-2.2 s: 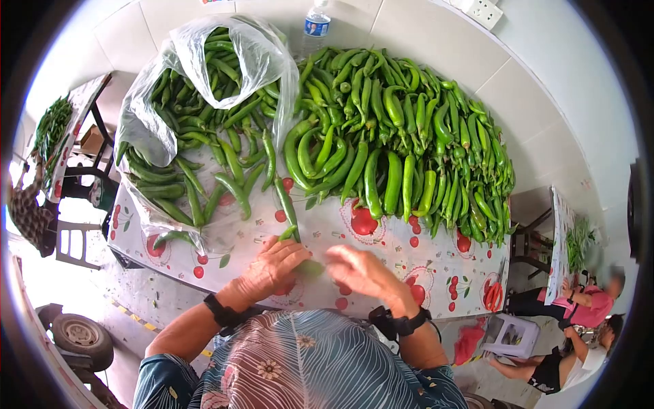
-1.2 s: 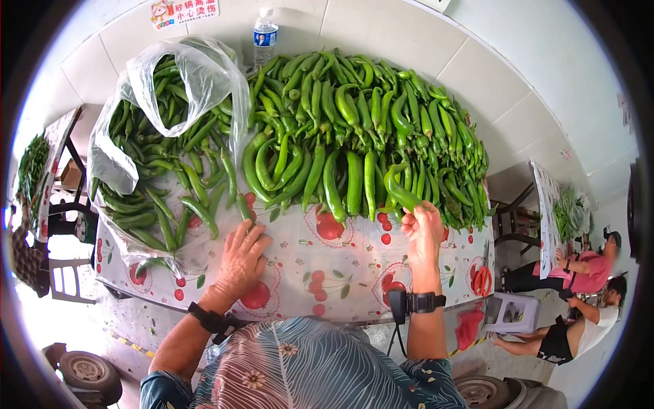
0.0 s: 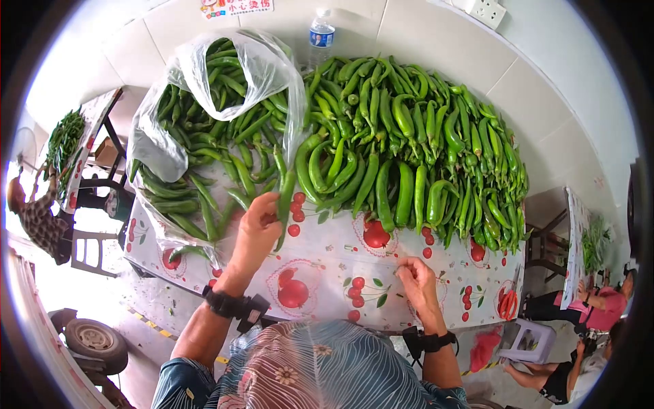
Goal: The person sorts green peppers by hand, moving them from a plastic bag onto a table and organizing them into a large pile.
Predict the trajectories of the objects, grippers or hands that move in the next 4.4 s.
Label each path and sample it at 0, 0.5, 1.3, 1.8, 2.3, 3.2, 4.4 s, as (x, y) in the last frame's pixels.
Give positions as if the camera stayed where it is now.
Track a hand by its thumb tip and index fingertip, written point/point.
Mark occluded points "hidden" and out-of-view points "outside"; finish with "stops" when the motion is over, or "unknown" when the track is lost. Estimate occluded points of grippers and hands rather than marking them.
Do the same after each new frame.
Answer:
slender green pepper: (285, 202) (305, 183) hidden hidden hidden hidden hidden
long curved green pepper: (280, 167) (282, 175) (284, 186) (271, 192) (349, 280) (359, 263) (409, 185)
thin pointed green pepper: hidden hidden hidden (266, 167) (339, 236) (340, 225) (329, 220)
tapered green pepper: hidden hidden hidden (255, 214) (357, 245) (351, 230) (350, 233)
left hand: (278, 226)/(277, 196) (294, 179)/(296, 166) (282, 173)/(275, 153) (256, 192)/(253, 173) (330, 269)/(343, 252) (339, 254)/(345, 241) (335, 253)/(340, 245)
right hand: (401, 270)/(400, 266) (409, 267)/(408, 262) (410, 267)/(411, 263) (411, 266)/(411, 262) (360, 271)/(350, 264) (406, 208)/(412, 191) (409, 205)/(413, 187)

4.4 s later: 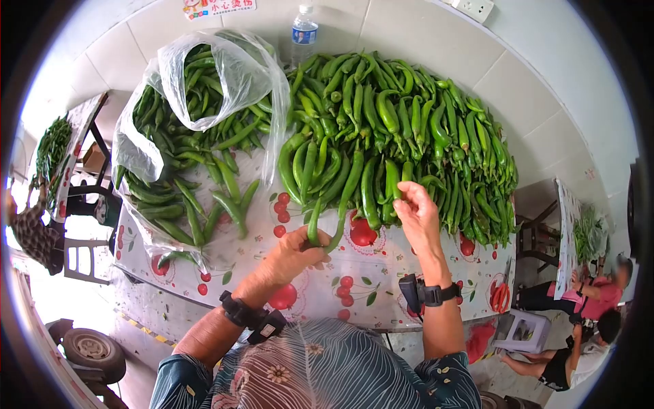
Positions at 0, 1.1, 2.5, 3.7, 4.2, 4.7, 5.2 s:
thin pointed green pepper: (314, 220) (311, 152) (309, 168) (309, 168) (309, 168) hidden hidden
tapered green pepper: (336, 233) (376, 199) hidden hidden hidden hidden hidden
short green pepper: (248, 195) (248, 195) (248, 195) (238, 208) (258, 173) (300, 154) (336, 218)
bent green pepper: (232, 211) (232, 211) (232, 211) (223, 223) (239, 236) (293, 195) (318, 257)
left hand: (321, 253)/(326, 246) (322, 184)/(314, 174) (228, 208)/(239, 196) (234, 222)/(230, 203) (259, 196)/(255, 181) (306, 154)/(309, 147) (344, 230)/(344, 213)
right hand: (396, 202)/(399, 184) (377, 201)/(380, 192) (340, 258)/(339, 254) (358, 262)/(355, 257) (361, 260)/(355, 256) (362, 261)/(355, 256) (321, 277)/(323, 274)

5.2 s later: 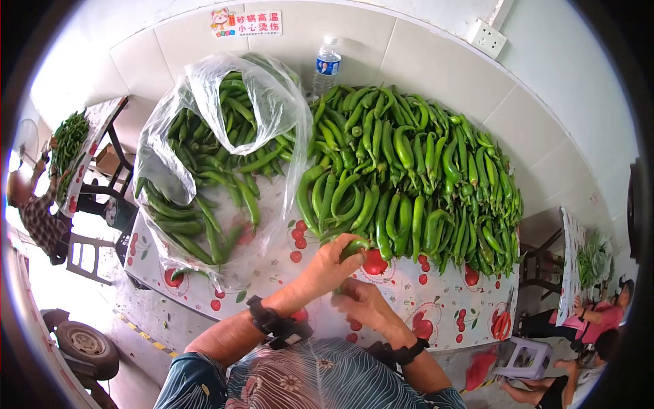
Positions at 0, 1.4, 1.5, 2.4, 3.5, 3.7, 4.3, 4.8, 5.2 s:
left hand: (359, 260)/(360, 244) (200, 158)/(182, 133) (196, 162)/(184, 138) (188, 191)/(177, 164) (177, 208)/(166, 195) (205, 210)/(196, 194) (162, 203)/(151, 189) (173, 177)/(162, 168) (171, 182)/(163, 172)
right hand: (335, 302)/(336, 299) (356, 294)/(354, 285) (357, 291)/(355, 285) stops

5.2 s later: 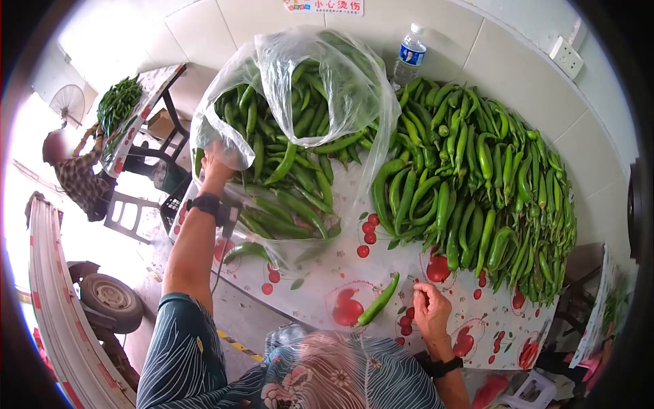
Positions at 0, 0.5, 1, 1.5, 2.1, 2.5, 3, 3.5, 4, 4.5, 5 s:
straight bright green pepper: (379, 301) (379, 301) (379, 301) (379, 301) (379, 301) (379, 301) (377, 301) (468, 272) (507, 267) (509, 243) (511, 261)
thick dark green pepper: (246, 251) (246, 251) (246, 251) (246, 251) (254, 255) (258, 257) (255, 265) (258, 249) (378, 257) (377, 258) (425, 263)
left hand: (233, 154)/(224, 142) (239, 155)/(228, 145) (247, 165)/(236, 148) (282, 198)/(279, 177) (263, 249)/(265, 241) (244, 264)/(242, 248) (242, 274)/(241, 256) (234, 262)/(238, 241) (359, 263)/(362, 251) (359, 263)/(362, 251) (401, 277)/(414, 254)
right hand: (417, 294)/(417, 288) (416, 295)/(417, 287) (416, 292)/(417, 285) (417, 292)/(416, 286) (418, 292)/(418, 285) (417, 292)/(418, 286) (374, 311)/(375, 295) (456, 285)/(464, 264) (506, 277)/(513, 267) (502, 254)/(509, 251) (451, 295)/(450, 285)

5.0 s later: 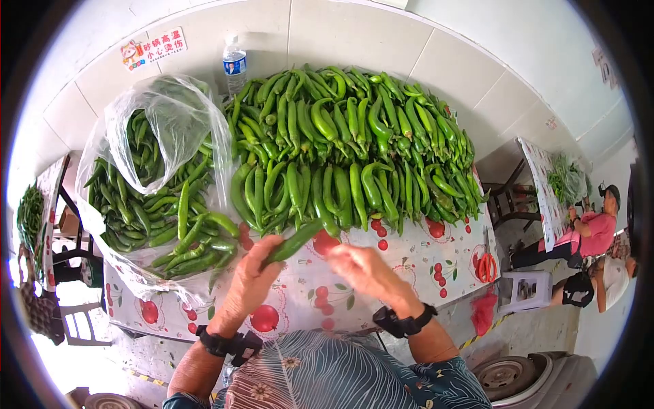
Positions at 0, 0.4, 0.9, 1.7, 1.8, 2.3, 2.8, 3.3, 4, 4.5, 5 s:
clear plastic bag of peppers: (158, 184) (158, 184) (158, 184) (158, 184) (158, 184) (158, 184) (158, 184) (158, 184) (155, 182) (125, 175) (130, 165)
thick dark green pepper: (292, 243) (325, 241) (307, 271) (406, 186) (397, 182) (391, 182) (391, 182) (391, 182) hidden hidden hidden
left hand: (278, 265)/(279, 240) (305, 280)/(312, 250) (283, 260)/(293, 254) (266, 282)/(269, 274) (266, 283)/(268, 275) (218, 247)/(217, 236) (208, 255)/(198, 228) (197, 272)/(195, 252) (158, 214)/(161, 203) (148, 199)/(151, 183) (127, 172)/(115, 170)
right hand: (333, 260)/(331, 251) (329, 251)/(321, 248) (334, 291)/(327, 274) (405, 209)/(416, 201) (398, 206)/(408, 197) (391, 206)/(391, 199) (252, 263)/(243, 243) (241, 262)/(234, 242) (165, 175)/(180, 170) (137, 110)/(129, 112) (141, 114)/(137, 111)

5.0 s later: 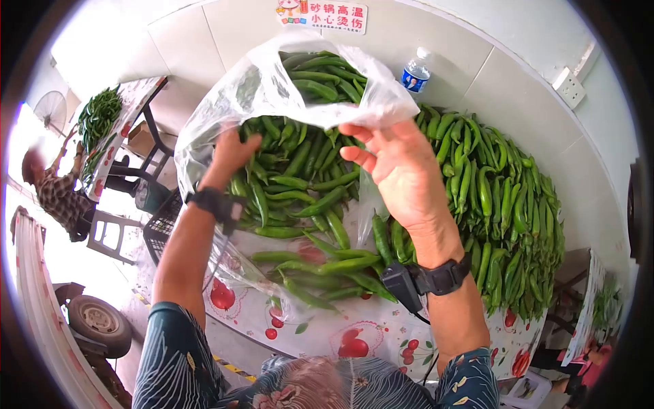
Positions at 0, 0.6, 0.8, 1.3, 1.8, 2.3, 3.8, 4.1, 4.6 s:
bunch of green peppers: (286, 176) (268, 176) (264, 181) (276, 199) (279, 223) (307, 277) (436, 336) (438, 348) (427, 341)
left hand: (252, 137)/(235, 126) (256, 164)/(242, 150) (251, 174)/(246, 158) (269, 198)/(263, 174) (275, 228)/(264, 201) (298, 305)/(295, 281) (407, 358)/(438, 346) (394, 363)/(430, 350) (373, 356)/(409, 339)
right hand: (382, 122)/(365, 108) (289, 190)/(306, 164) (280, 206)/(295, 171) (285, 224)/(288, 190) (292, 260)/(282, 221) (320, 320)/(308, 291) (464, 351)/(464, 337) (460, 367)/(472, 354) (423, 366)/(437, 349)

